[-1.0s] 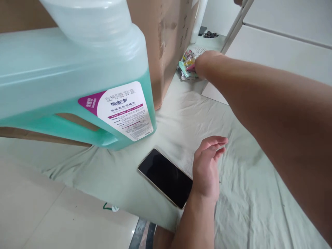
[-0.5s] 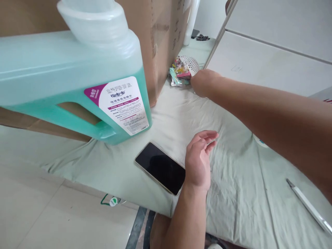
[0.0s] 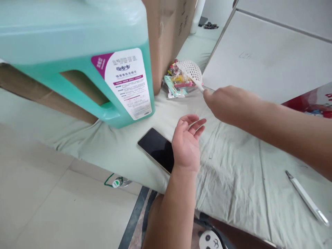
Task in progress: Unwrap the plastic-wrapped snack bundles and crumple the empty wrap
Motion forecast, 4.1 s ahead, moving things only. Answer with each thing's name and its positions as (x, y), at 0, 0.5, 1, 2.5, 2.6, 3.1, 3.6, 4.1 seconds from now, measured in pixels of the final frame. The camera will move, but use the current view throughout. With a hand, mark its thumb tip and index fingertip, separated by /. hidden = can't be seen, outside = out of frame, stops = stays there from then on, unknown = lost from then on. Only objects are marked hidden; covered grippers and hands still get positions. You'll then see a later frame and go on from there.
white slotted spoon: (195, 77) (232, 107) (275, 139) (278, 157) (279, 158) (317, 167) stops
white utility knife: (307, 198) (307, 198) (307, 198) (307, 198) (307, 198) (299, 186) (307, 184) (331, 195)
pink snack packet: (184, 84) (207, 121) (207, 121) (213, 118) (217, 117) (266, 135) (310, 167) (317, 186)
yellow snack packet: hidden (199, 113) (199, 113) (205, 113) (207, 112) (276, 136) (329, 175) outside
clear plastic wrap: hidden (202, 116) (202, 116) (209, 116) (212, 115) (270, 133) (321, 169) outside
white wrapped snack bundle: (175, 71) (185, 95) stops
mint green wrapped snack bundle: (173, 88) (170, 117) stops
left hand: (185, 121)/(193, 119) (187, 125)/(191, 124) (286, 137)/(269, 144) (206, 128)/(210, 118) (211, 126)/(212, 116) (265, 141)/(261, 135) (314, 173)/(300, 158) outside/(311, 167)
right hand: (206, 104)/(204, 101) (280, 172)/(254, 143) (269, 187)/(259, 166) (266, 187)/(254, 181) (266, 187)/(255, 182) (311, 193)/(304, 183) (328, 190)/(316, 184) outside

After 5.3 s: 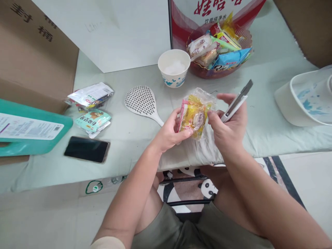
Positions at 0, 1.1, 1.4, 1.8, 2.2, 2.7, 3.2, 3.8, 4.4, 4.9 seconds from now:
white utility knife: (235, 105) (197, 126) (192, 131) (185, 141) (175, 144) (204, 118) (219, 117) stops
pink snack packet: (183, 116) (161, 99) (166, 100) (156, 98) (143, 98) (153, 92) (158, 112) (171, 118) (175, 130) (172, 115)
yellow snack packet: (196, 116) (174, 115) (174, 119) (168, 115) (162, 111) (148, 106) (169, 112) (162, 106) (185, 136) (186, 117)
clear plastic wrap: (196, 114) (173, 109) (176, 109) (169, 107) (159, 106) (145, 103) (168, 108) (163, 111) (186, 134) (183, 116)
left hand: (196, 130)/(190, 110) (177, 126)/(174, 107) (180, 127)/(178, 111) (169, 122)/(168, 106) (159, 112)/(154, 103) (137, 106)/(131, 98) (172, 116)/(160, 96) (153, 101)/(142, 92) (182, 144)/(186, 113) (184, 123)/(172, 99)
right hand: (208, 110)/(219, 101) (194, 118)/(187, 123) (187, 119)/(185, 132) (178, 133)/(179, 144) (168, 141)/(170, 151) (202, 120)/(199, 117) (182, 130)/(182, 121) (178, 141)/(172, 144) (204, 110)/(206, 116) (183, 122)/(184, 112)

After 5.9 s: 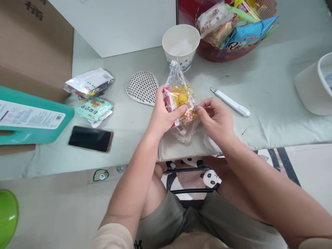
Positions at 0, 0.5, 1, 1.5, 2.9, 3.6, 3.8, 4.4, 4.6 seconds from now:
pink snack packet: (170, 101) (178, 106) (192, 109) (189, 103) (188, 111) (187, 117) stops
yellow snack packet: (183, 102) (192, 103) (182, 98) (183, 91) (187, 90) (196, 103) (197, 105) (199, 104) (196, 104)
clear plastic wrap: (182, 102) (193, 103) (193, 101) (195, 89) (190, 98) (187, 105) (190, 108) (189, 107) hidden
left hand: (186, 109)/(170, 85) (188, 109)/(179, 89) (170, 107)/(173, 105) (154, 104)/(155, 102) (170, 107)/(171, 92) (159, 102)/(152, 104) (169, 99)/(161, 97) (160, 99)/(160, 86) unknown
right hand: (196, 108)/(199, 112) (217, 93)/(219, 100) (225, 92)/(228, 99) (239, 92)/(244, 94) (197, 112)/(191, 99) (206, 126)/(196, 119) (201, 124)/(198, 123) (200, 118)/(199, 95) (198, 118)/(194, 102)

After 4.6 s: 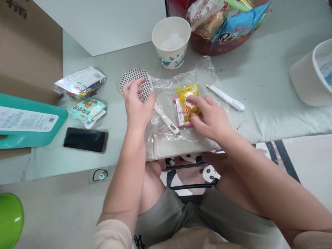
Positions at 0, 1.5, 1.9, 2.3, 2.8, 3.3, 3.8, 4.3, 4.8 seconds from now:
pink snack packet: (180, 113) outside outside outside stops
yellow snack packet: (189, 101) outside outside outside outside outside stops
clear plastic wrap: hidden (187, 113) (187, 113) (187, 113) (187, 113) (187, 113) (184, 104) (186, 118) (182, 109)
right hand: (192, 115)/(187, 99) (256, 18)/outside outside outside outside unknown

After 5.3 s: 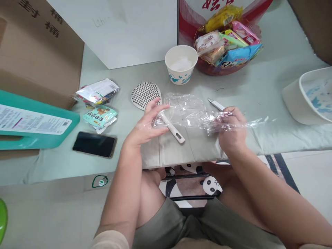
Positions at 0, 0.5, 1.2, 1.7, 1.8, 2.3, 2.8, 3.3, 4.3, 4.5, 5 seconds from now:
clear plastic wrap: (195, 118) (183, 120) (175, 133) (191, 217) (195, 222) (210, 238) (195, 242) (189, 245) outside outside outside
left hand: (166, 126)/(167, 110) (149, 104)/(150, 116) (132, 116)/(140, 132) (142, 211)/(150, 218) (147, 223)/(155, 227) outside/(177, 229) outside outside/(147, 244) outside outside outside
right hand: (219, 114)/(225, 117) (212, 116)/(214, 111) (197, 141)/(202, 118) outside/(228, 214) outside/(224, 233) outside/(255, 246) outside outside outside outside outside

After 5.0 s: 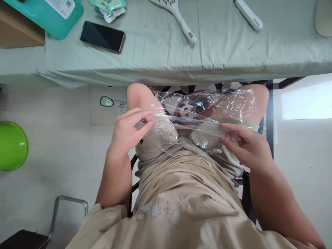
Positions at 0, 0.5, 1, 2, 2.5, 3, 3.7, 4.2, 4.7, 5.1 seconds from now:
clear plastic wrap: (195, 123) (193, 130) (189, 129) (189, 134) (188, 131) (184, 136) (187, 120) (212, 134) (233, 136) (206, 137)
left hand: (153, 121)/(157, 116) (152, 111)/(152, 118) (148, 100)/(146, 110) (157, 124)/(154, 126) (160, 124)/(156, 121) (159, 123)/(154, 111) (171, 93)/(169, 71) (202, 147)/(211, 126) unknown
right hand: (221, 138)/(217, 128) (236, 131)/(235, 138) (228, 130)/(228, 124) (226, 130)/(228, 132) (227, 131)/(221, 143) (222, 145)/(211, 127) (197, 161)/(192, 165) (224, 148)/(207, 156) (257, 145)/(231, 131) (228, 131)/(206, 118)

